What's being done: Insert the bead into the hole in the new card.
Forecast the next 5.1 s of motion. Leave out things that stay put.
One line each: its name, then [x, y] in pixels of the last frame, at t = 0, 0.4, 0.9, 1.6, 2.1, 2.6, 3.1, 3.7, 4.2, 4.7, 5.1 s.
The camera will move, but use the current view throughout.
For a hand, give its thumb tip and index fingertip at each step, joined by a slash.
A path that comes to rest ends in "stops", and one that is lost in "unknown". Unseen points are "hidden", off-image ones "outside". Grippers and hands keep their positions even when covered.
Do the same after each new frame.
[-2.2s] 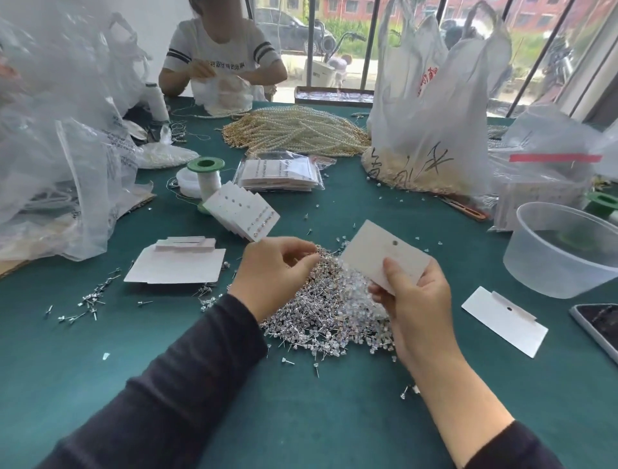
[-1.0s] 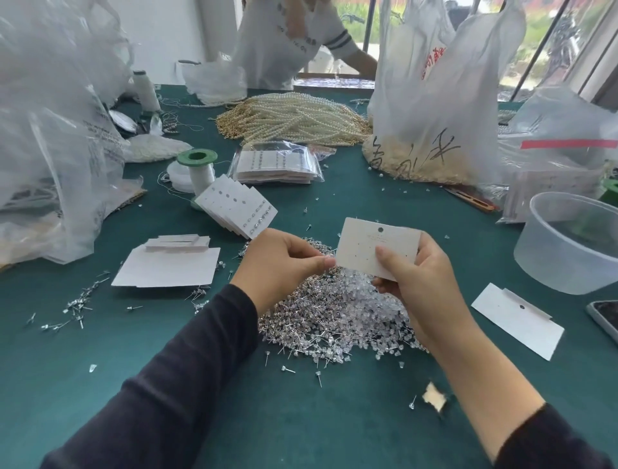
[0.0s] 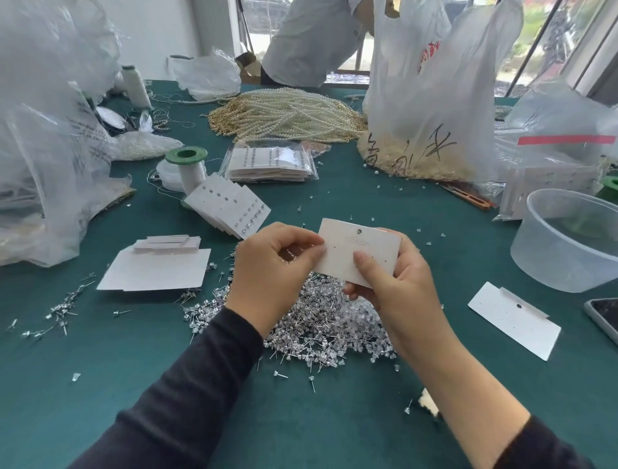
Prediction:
white earring display card: [356, 252] [363, 259] [300, 219] [307, 226] [319, 236] [331, 242] [335, 242] [334, 243] [333, 246] [336, 244] [336, 239]
left hand: [324, 243]/[327, 238] [332, 281]/[323, 255] [295, 244]/[306, 249] [313, 258]/[319, 257] [321, 263]/[330, 269] [330, 274]/[342, 276] [332, 273]/[347, 272] [327, 272]/[344, 275] [326, 270]/[342, 277] [325, 267]/[339, 280] [325, 263]/[335, 284]
right hand: [353, 253]/[359, 240] [362, 252]/[364, 235] [359, 290]/[358, 285] [374, 251]/[374, 265] [359, 266]/[362, 262] [340, 278]/[335, 277] [341, 276]/[338, 274] [339, 276]/[335, 280] [335, 278]/[331, 278] [337, 276]/[335, 280] [340, 272]/[336, 277]

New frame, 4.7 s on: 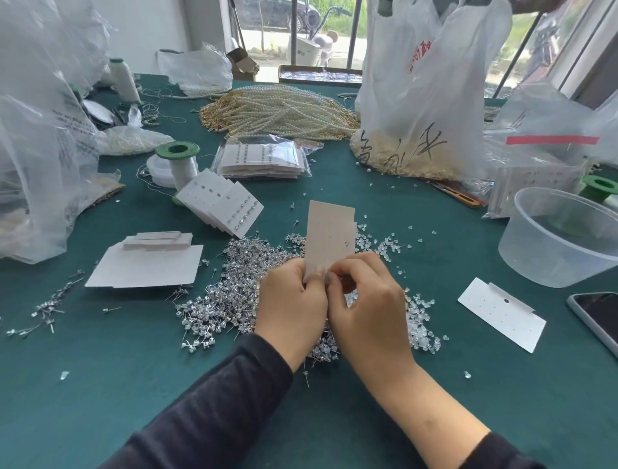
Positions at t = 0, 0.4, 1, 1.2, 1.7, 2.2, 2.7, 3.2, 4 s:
white earring display card: [329, 240] [330, 235] [401, 236] [386, 251] [344, 275] [344, 272] [329, 251] [305, 261] [327, 290]
left hand: [319, 263]/[333, 276] [319, 260]/[329, 280] [326, 275]/[321, 273] [319, 269]/[316, 272] [344, 264]/[349, 256] [341, 263]/[341, 260] [322, 249]/[317, 264] [300, 244]/[304, 237] [326, 266]/[334, 275]
right hand: [331, 272]/[328, 276] [334, 268]/[329, 273] [400, 234]/[400, 237] [396, 238]/[394, 240] [364, 258]/[339, 246] [358, 260]/[344, 251] [349, 265]/[341, 251] [361, 272]/[362, 284] [355, 269]/[353, 265]

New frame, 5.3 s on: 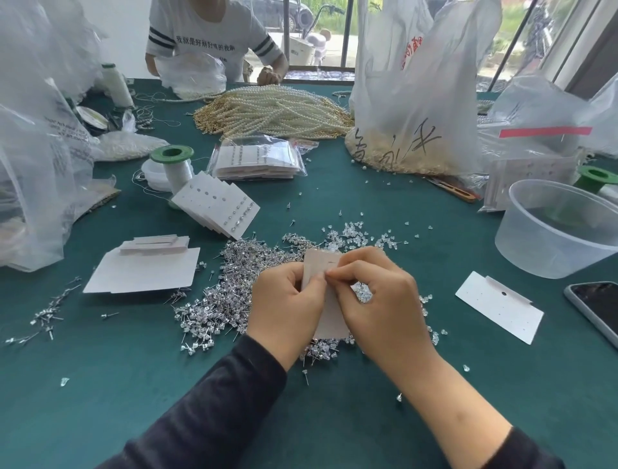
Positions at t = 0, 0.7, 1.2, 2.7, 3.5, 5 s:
white earring display card: [326, 293] [324, 289] [321, 288] [367, 272] [362, 277] [338, 267]
left hand: [326, 266]/[318, 288] [322, 266]/[315, 292] [328, 270]/[316, 298] [338, 260]/[335, 265] [343, 262]/[337, 237] [357, 261]/[358, 285]
right hand: [334, 275]/[326, 275] [336, 271]/[332, 273] [334, 275]/[329, 277] [360, 259]/[330, 254] [353, 262]/[325, 253] [342, 261]/[341, 252]

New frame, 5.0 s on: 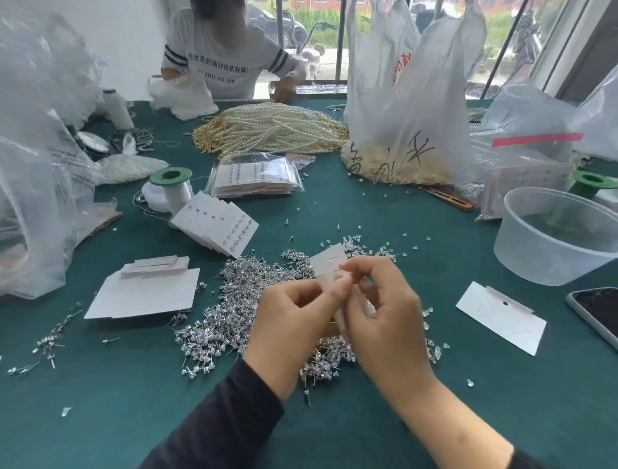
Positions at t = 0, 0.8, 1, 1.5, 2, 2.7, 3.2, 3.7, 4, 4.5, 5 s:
white earring display card: [336, 285] [295, 280] [292, 273] [305, 276] [298, 282] [307, 286] [318, 289] [320, 294] [321, 300] [322, 301] [349, 281]
left hand: [354, 279]/[357, 302] [288, 271]/[295, 286] [294, 261]/[294, 288] [311, 271]/[298, 309] [302, 275]/[283, 316] [307, 278]/[293, 309] [327, 284]/[309, 317] [330, 290]/[314, 315] [324, 290]/[313, 318] [322, 291]/[318, 311] [326, 267]/[341, 289]
right hand: [340, 278]/[338, 270] [347, 301]/[348, 298] [351, 301]/[362, 301] [351, 295]/[355, 297] [362, 299]/[364, 303] [370, 287]/[363, 287] [335, 286]/[333, 284] [328, 293]/[327, 295] [328, 300]/[327, 303] [332, 296]/[329, 301] [353, 274]/[353, 278]

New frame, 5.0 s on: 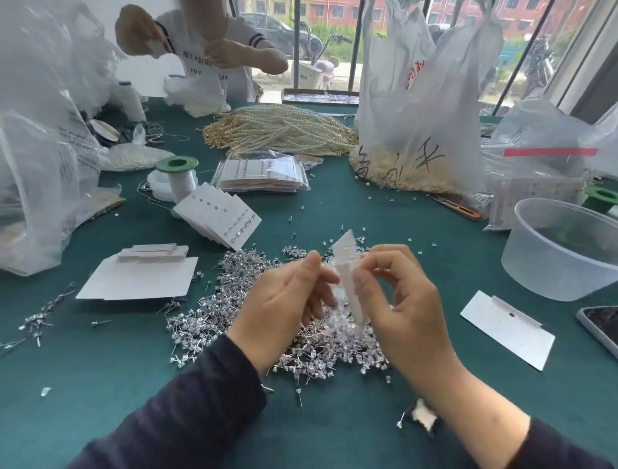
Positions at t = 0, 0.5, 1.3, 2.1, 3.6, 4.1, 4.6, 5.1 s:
white earring display card: [351, 277] [378, 267] [365, 278] [354, 288] [310, 268] [314, 267] [310, 265] [325, 282]
left hand: [327, 259]/[342, 286] [322, 293]/[320, 294] [345, 309]/[342, 298] [350, 298]/[351, 298] [311, 268]/[307, 267] [315, 277]/[311, 267] [307, 269]/[307, 264] [321, 281]/[323, 284]
right hand: [356, 270]/[355, 273] [370, 267]/[364, 262] [354, 285]/[333, 268] [338, 300]/[339, 283] [355, 320]/[357, 316] [368, 305]/[372, 311] [375, 290]/[373, 293] [374, 284]/[371, 285]

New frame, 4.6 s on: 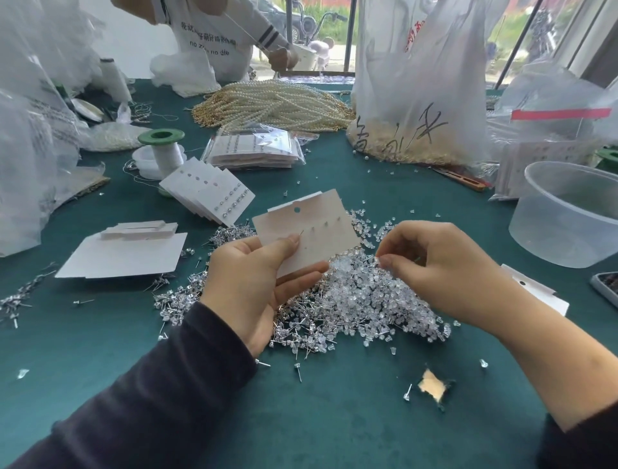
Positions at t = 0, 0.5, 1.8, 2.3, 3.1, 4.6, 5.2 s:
white earring display card: [306, 233] [323, 251] [331, 268] [329, 264] [356, 236] [374, 244] [364, 264]
left hand: [303, 237]/[303, 233] [318, 250]/[321, 253] [338, 261]/[356, 266] [332, 258]/[349, 265] [343, 215]/[363, 245] [334, 261]/[321, 261] [342, 262]/[347, 240]
right hand: [377, 259]/[375, 261] [376, 251]/[373, 251] [347, 268]/[339, 265] [349, 269]/[344, 270] [370, 239]/[366, 240] [375, 243]/[344, 234] [356, 265]/[322, 251]

